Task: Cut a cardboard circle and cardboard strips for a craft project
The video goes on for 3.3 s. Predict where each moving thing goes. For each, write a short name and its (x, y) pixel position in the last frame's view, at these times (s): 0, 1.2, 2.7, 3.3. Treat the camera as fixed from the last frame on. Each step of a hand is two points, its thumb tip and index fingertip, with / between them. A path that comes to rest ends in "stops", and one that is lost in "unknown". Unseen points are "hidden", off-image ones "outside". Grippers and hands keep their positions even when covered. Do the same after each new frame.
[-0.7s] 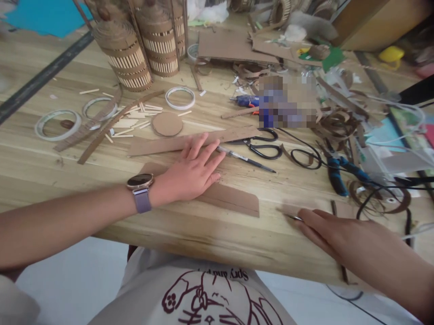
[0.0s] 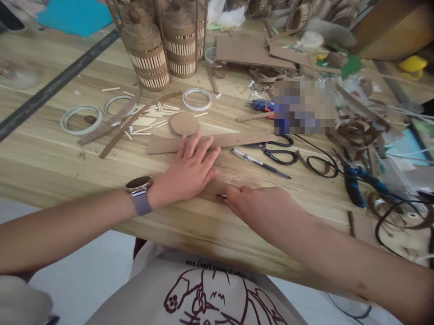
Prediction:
yellow and black utility knife: (227, 197) (289, 211) hidden (336, 211)
wide cardboard strip with rounded corners: (212, 190) (212, 190) (212, 190) (223, 184)
left hand: (217, 171)/(218, 149) (214, 166)/(220, 148) (202, 165)/(211, 152) (204, 192)/(203, 196)
right hand: (245, 201)/(240, 205) (281, 213)/(289, 216) unknown

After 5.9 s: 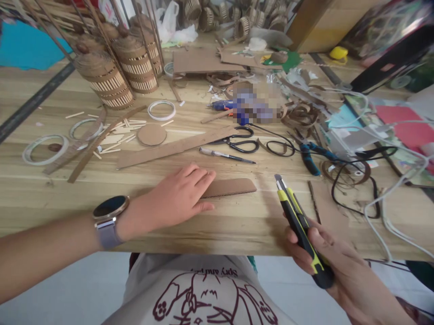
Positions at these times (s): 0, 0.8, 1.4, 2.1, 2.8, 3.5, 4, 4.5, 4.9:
yellow and black utility knife: (302, 231) (311, 255) (291, 268) (285, 270) (287, 274) (299, 284) (295, 269) (291, 257) (288, 247)
wide cardboard strip with rounded corners: (203, 189) (195, 219) (190, 224) (188, 224) (192, 216) (190, 207) (172, 207) (193, 208) (189, 207)
left hand: (213, 206)/(213, 175) (219, 228)/(227, 225) (213, 236)/(217, 234) (210, 238)/(216, 236) (207, 225)/(223, 229) (208, 221)/(211, 222) (189, 196)/(180, 189) (177, 213)/(195, 217) (218, 257)/(238, 225)
right hand: (305, 223)/(289, 233) (314, 252)/(303, 264) (297, 277)/(296, 290) (288, 274)/(297, 300) (289, 277)/(277, 268) (297, 292)/(277, 256) unknown

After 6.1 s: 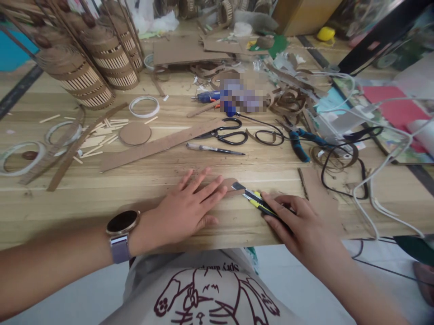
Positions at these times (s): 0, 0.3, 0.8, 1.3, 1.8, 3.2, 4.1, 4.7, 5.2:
yellow and black utility knife: (263, 205) (260, 194) (256, 195) (252, 200) (249, 194) (241, 198) (229, 212) (244, 190) (242, 194)
wide cardboard strip with rounded corners: (178, 199) (176, 197) (178, 198) (178, 202) (185, 202) (173, 205) (171, 206) (189, 196) (189, 197)
narrow cardboard strip: hidden hidden hidden hidden hidden (179, 209) (176, 212) (194, 203) (194, 201)
left hand: (218, 219)/(226, 189) (210, 226)/(224, 196) (209, 222)/(221, 194) (211, 222)/(221, 194) (219, 222)/(225, 188) (207, 215)/(230, 176) (208, 215)/(230, 175) (223, 195)/(235, 161) (212, 199)/(233, 162)
right hand: (268, 215)/(260, 193) (265, 201)/(256, 182) (263, 206)/(255, 186) (254, 214)/(249, 189) (254, 204)/(249, 185) (244, 207)/(242, 190) (231, 223)/(231, 200) (245, 198)/(237, 180) (243, 199)/(238, 183)

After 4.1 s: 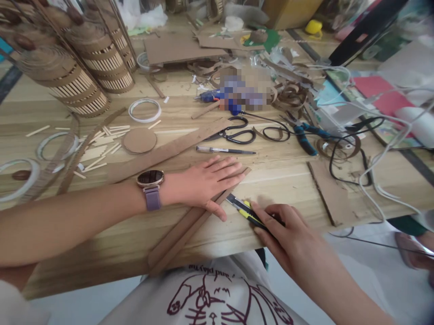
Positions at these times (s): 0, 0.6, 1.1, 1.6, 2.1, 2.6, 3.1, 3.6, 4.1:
yellow and black utility knife: (251, 214) (261, 190) (259, 194) (251, 196) (253, 205) (250, 202) (252, 208) (250, 208) (245, 210)
wide cardboard strip with rounded corners: (193, 215) (209, 203) stops
narrow cardboard strip: (200, 221) (216, 210) stops
left hand: (228, 218)/(244, 175) (240, 197)/(246, 161) (229, 202)/(244, 162) (229, 202)/(244, 161) (236, 183)/(244, 161) (235, 183)/(244, 162) (232, 190)/(241, 167) (223, 213)/(237, 174) (224, 213)/(238, 174)
right hand: (257, 226)/(250, 201) (264, 198)/(252, 180) (263, 200)/(253, 183) (259, 208)/(249, 190) (260, 213)/(249, 194) (258, 214)/(248, 194) (260, 217)/(249, 197) (258, 218)/(247, 197) (257, 225)/(246, 202)

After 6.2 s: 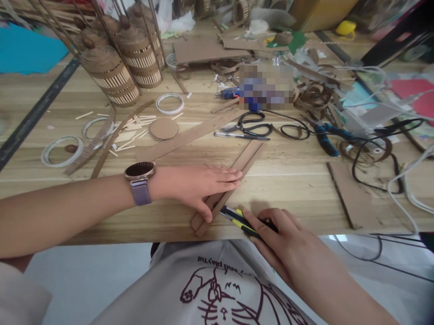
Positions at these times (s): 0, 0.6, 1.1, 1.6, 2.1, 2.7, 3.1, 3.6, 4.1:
yellow and black utility knife: (244, 223) (240, 237) (230, 236) (276, 246) (277, 172) (271, 167) stops
wide cardboard strip with rounded corners: (222, 184) (222, 184) (222, 184) (222, 184) (207, 162) (203, 161) stops
narrow cardboard strip: (230, 190) (230, 190) (230, 190) (230, 190) (209, 167) (218, 159) (210, 166) (227, 81) (226, 92)
left hand: (213, 222)/(245, 188) (225, 203)/(243, 188) (224, 202)/(241, 187) (229, 209)/(240, 186) (192, 171)/(193, 171) (191, 172)/(194, 168) (177, 168)/(181, 167) (240, 297)/(228, 300) unknown
right hand: (253, 236)/(241, 212) (248, 244)/(233, 220) (244, 247)/(228, 227) (290, 256)/(264, 231) (283, 180)/(277, 163) (260, 175)/(256, 155) (252, 164)/(248, 158) (247, 123)/(243, 140) (249, 126)/(246, 150)

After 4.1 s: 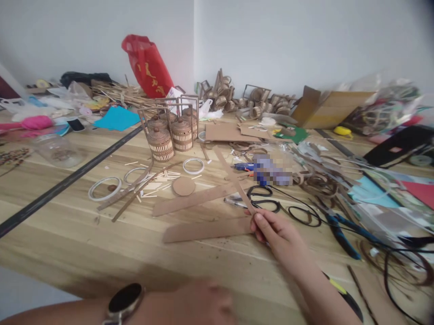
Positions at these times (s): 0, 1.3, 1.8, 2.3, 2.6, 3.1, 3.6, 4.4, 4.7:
yellow and black utility knife: (336, 287) (275, 248) (294, 253) (244, 225) (243, 226) (239, 235) (242, 235) (251, 227) (240, 235)
narrow cardboard strip: (235, 181) (230, 207) (225, 214) (236, 203) (231, 195) (224, 189) (227, 188) stops
right hand: (251, 211)/(250, 228) (262, 233)/(260, 226) (278, 250)/(279, 247) (229, 221)/(234, 236) (230, 230)/(234, 220) (229, 236)/(239, 237) (232, 234)/(240, 231) (238, 230)/(247, 226) (230, 233)/(239, 234)

